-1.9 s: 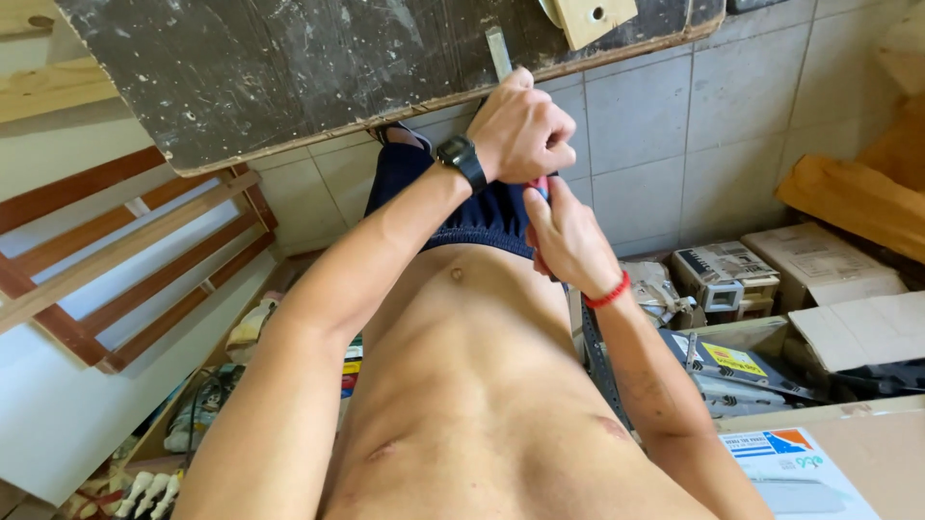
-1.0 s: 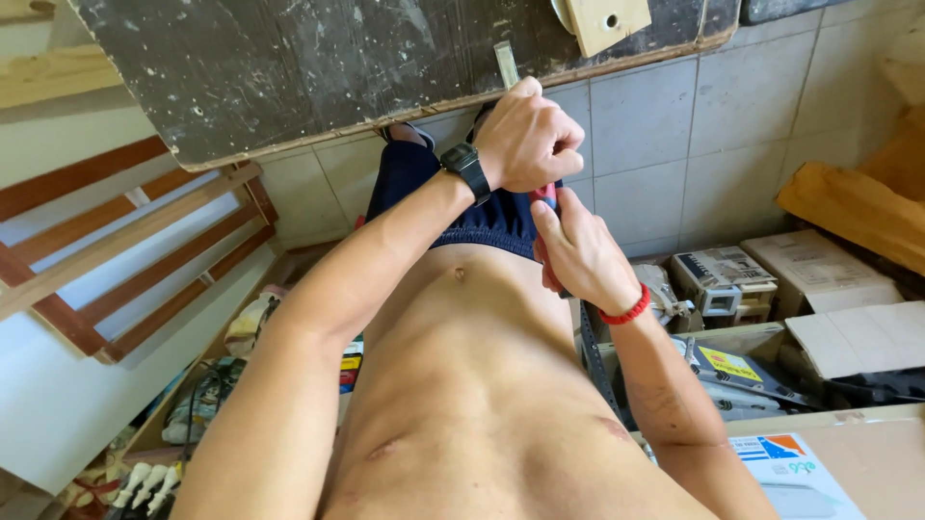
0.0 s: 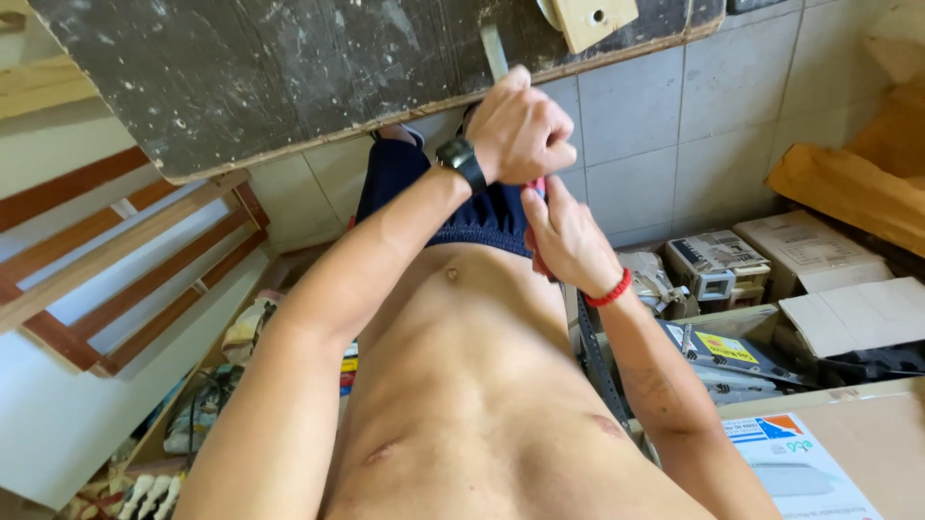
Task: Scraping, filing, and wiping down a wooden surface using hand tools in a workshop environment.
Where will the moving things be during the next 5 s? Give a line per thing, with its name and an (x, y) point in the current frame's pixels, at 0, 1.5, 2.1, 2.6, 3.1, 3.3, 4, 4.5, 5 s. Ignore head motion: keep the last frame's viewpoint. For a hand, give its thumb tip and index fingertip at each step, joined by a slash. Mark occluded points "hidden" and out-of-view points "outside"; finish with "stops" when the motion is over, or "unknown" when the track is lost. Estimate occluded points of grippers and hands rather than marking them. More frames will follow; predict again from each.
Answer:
chisel with red and black handle: (525, 147) (497, 142) (459, 157) (458, 162) (454, 158) (453, 163) (451, 170) (446, 165) (409, 132)
left hand: (560, 138)/(536, 153) (530, 124)/(509, 143) (497, 142)/(477, 153) (494, 152)/(473, 161) (494, 153)/(471, 159) (495, 155)/(468, 162) (485, 146)/(466, 168) (482, 148)/(460, 166) (453, 111)/(433, 129)
right hand: (530, 186)/(535, 210) (509, 207)/(519, 203) (474, 238)/(480, 183) (470, 244)/(477, 190) (465, 242)/(474, 191) (466, 244)/(475, 195) (460, 243)/(465, 203) (455, 241)/(459, 202) (423, 215)/(426, 172)

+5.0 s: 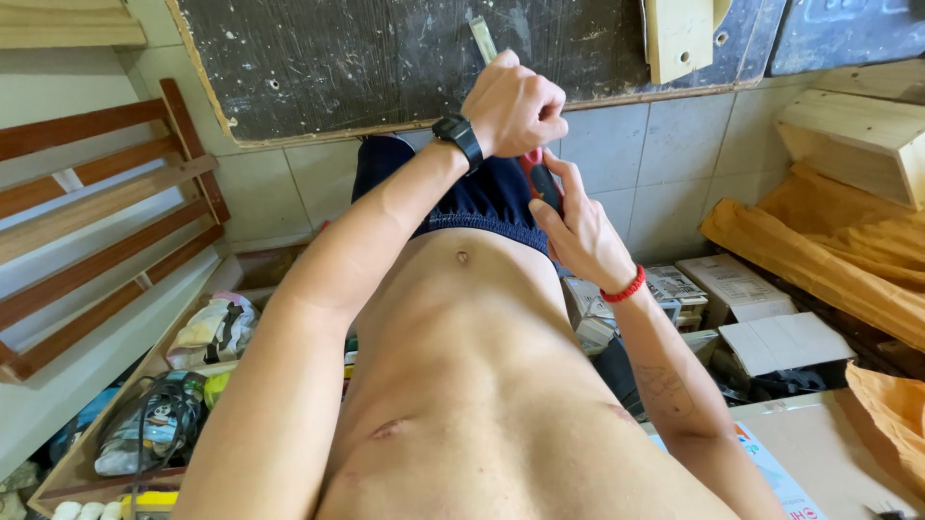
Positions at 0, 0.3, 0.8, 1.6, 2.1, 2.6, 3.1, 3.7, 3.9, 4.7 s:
right hand: (541, 204)/(539, 167) (536, 204)/(536, 170) (530, 198)/(533, 166) (529, 196)/(527, 165) (528, 188)/(526, 160) (532, 199)/(530, 173) (526, 189)/(525, 159) stops

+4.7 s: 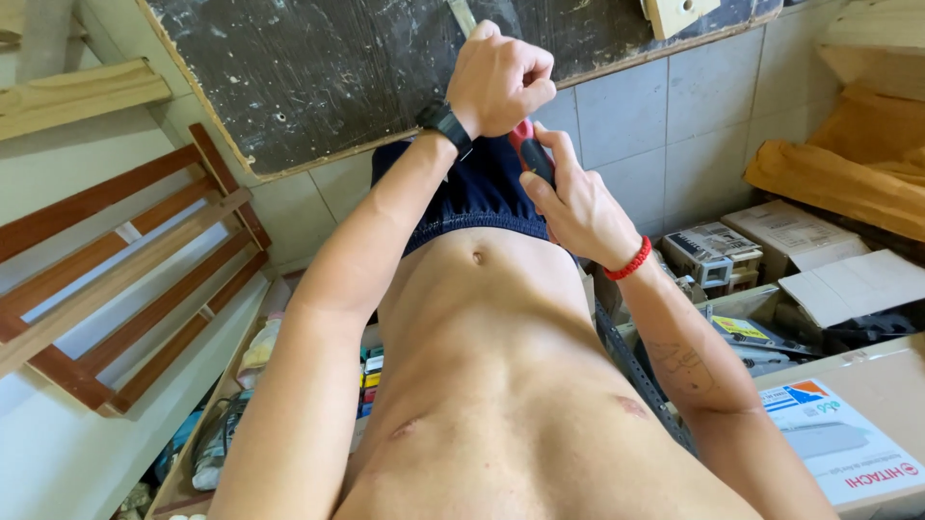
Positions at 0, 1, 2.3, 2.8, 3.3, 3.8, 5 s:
chisel with red and black handle: (512, 104) (521, 107) (529, 69) (506, 75) (505, 53) stops
left hand: (546, 87)/(522, 103) (560, 82)/(538, 102) (414, 152)/(417, 144) (537, 139)/(524, 61) (540, 104)/(517, 29) (534, 94)/(516, 23) (539, 88)/(519, 17)
right hand: (530, 179)/(529, 150) (537, 177)/(537, 147) (549, 157)/(555, 120) (533, 157)/(534, 103) (529, 135)/(525, 90) (519, 134)/(518, 92) (527, 132)/(528, 93)

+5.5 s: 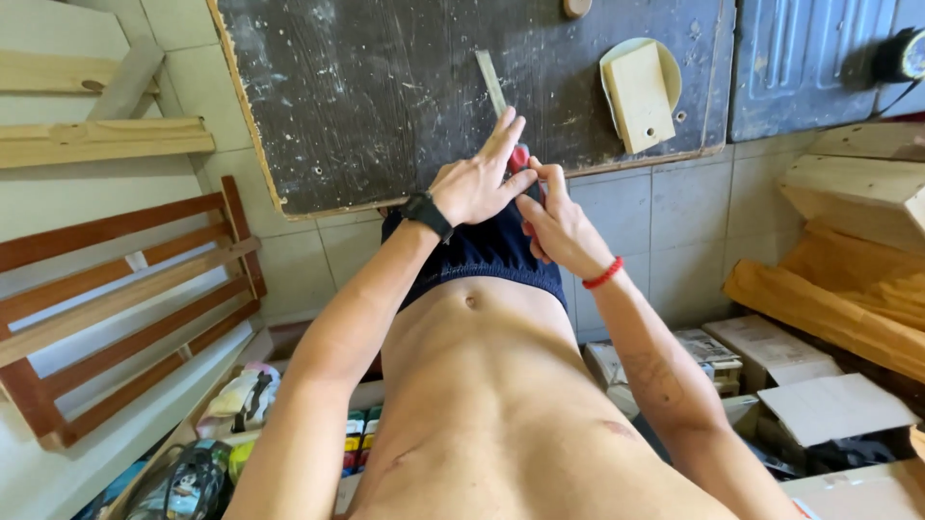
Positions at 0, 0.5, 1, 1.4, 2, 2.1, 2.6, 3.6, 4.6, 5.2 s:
chisel with red and black handle: (513, 140) (513, 142) (490, 87) (485, 81) (478, 83) (476, 72) (485, 78) (337, 172) (322, 219) (314, 183)
putty knife with wooden handle: (577, 6) (577, 6) (577, 6) (577, 6) (577, 6) (577, 6) (577, 6) (577, 6) (580, 105) (625, 175)
left hand: (535, 179)/(524, 125) (535, 173)/(525, 117) (514, 111)/(494, 58) (506, 103)/(489, 50) (499, 104)/(485, 53) (497, 101)/(481, 48) (506, 103)/(491, 43) (367, 196)/(359, 178) (350, 240)/(344, 227) (346, 208)/(339, 194)
right hand: (521, 206)/(526, 180) (524, 201)/(528, 172) (508, 145)/(507, 131) (496, 133)/(499, 123) (485, 135)/(489, 127) (481, 131)/(486, 121) (489, 130)/(494, 122) (612, 95)/(626, 67) (606, 156)/(588, 115) (643, 211)/(641, 189)

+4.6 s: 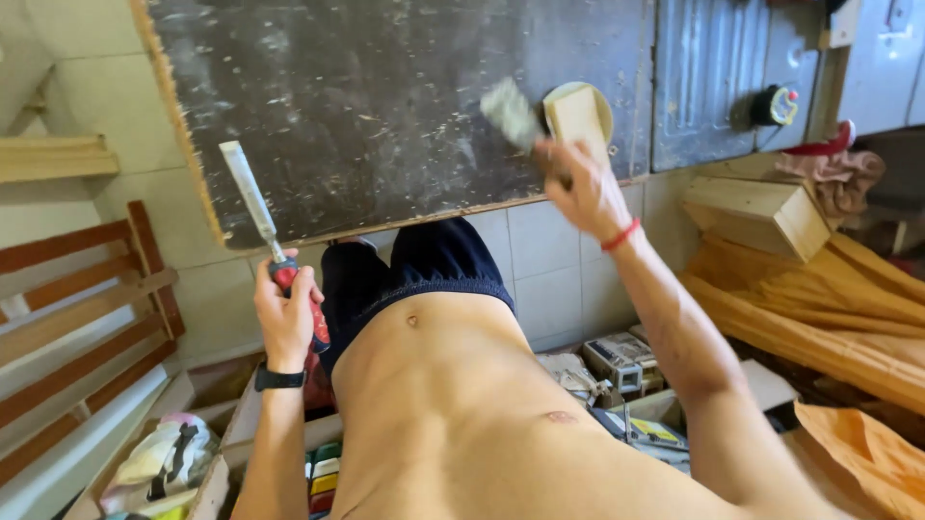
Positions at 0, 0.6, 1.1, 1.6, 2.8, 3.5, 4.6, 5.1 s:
chisel with red and black handle: (275, 248) (266, 211) (245, 260) (216, 302) (232, 273) (175, 323) (134, 307) (143, 299)
putty knife with wooden handle: (529, 134) (572, 195) (523, 148) (418, 127) (477, 105) (173, 83) (238, 200) (270, 291)
left hand: (307, 269)/(300, 255) (302, 236)/(294, 221) (282, 277)/(273, 263) (256, 308)/(245, 297) (266, 287)/(258, 275) (212, 334)/(204, 324) (172, 323)/(162, 309) (175, 315)/(167, 301)
right hand: (554, 181)/(537, 144) (586, 229)/(583, 209) (557, 177)/(548, 159) (463, 146)/(451, 131) (512, 124)/(503, 113) (204, 92)/(189, 74) (298, 230)/(288, 199) (314, 323)/(316, 296)

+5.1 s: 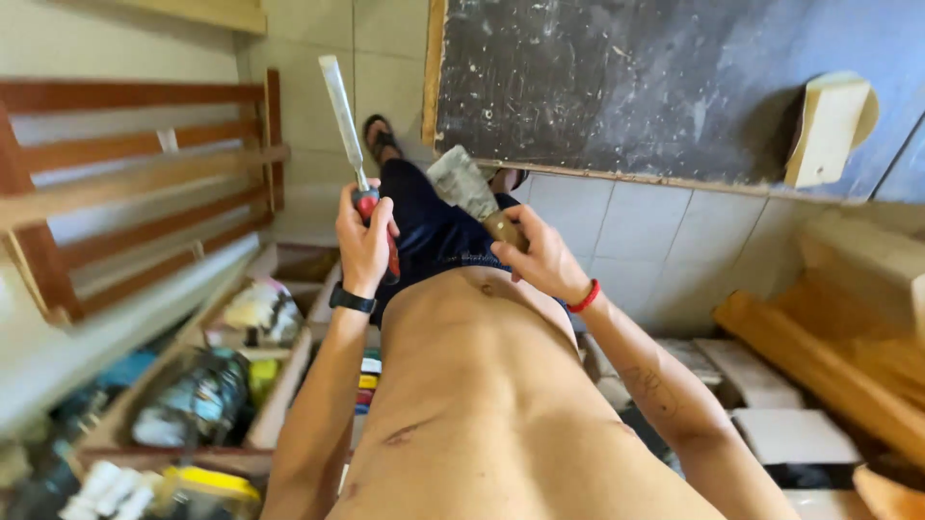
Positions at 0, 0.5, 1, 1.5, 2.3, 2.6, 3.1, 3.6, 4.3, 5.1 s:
chisel with red and black handle: (361, 175) outside (192, 54) (158, 44) (199, 66) (188, 70) (149, 85) (144, 108) (118, 87) (112, 79)
putty knife with wooden handle: (481, 204) (410, 202) (403, 193) (402, 188) (404, 140) (400, 83) outside outside outside outside
left hand: (384, 199)/(377, 183) (172, 41)/(165, 16) (208, 96)/(210, 78) (182, 87)/(184, 69) (210, 105)/(215, 88) (200, 106)/(206, 90) (168, 118)/(174, 105) (163, 133)/(167, 123) (136, 114)/(142, 102) (132, 107)/(137, 97)
right hand: (495, 246)/(500, 220) (393, 236)/(417, 218) (384, 220)/(408, 208) (386, 220)/(407, 210) (391, 173)/(411, 163) (389, 113)/(409, 106) outside outside outside outside

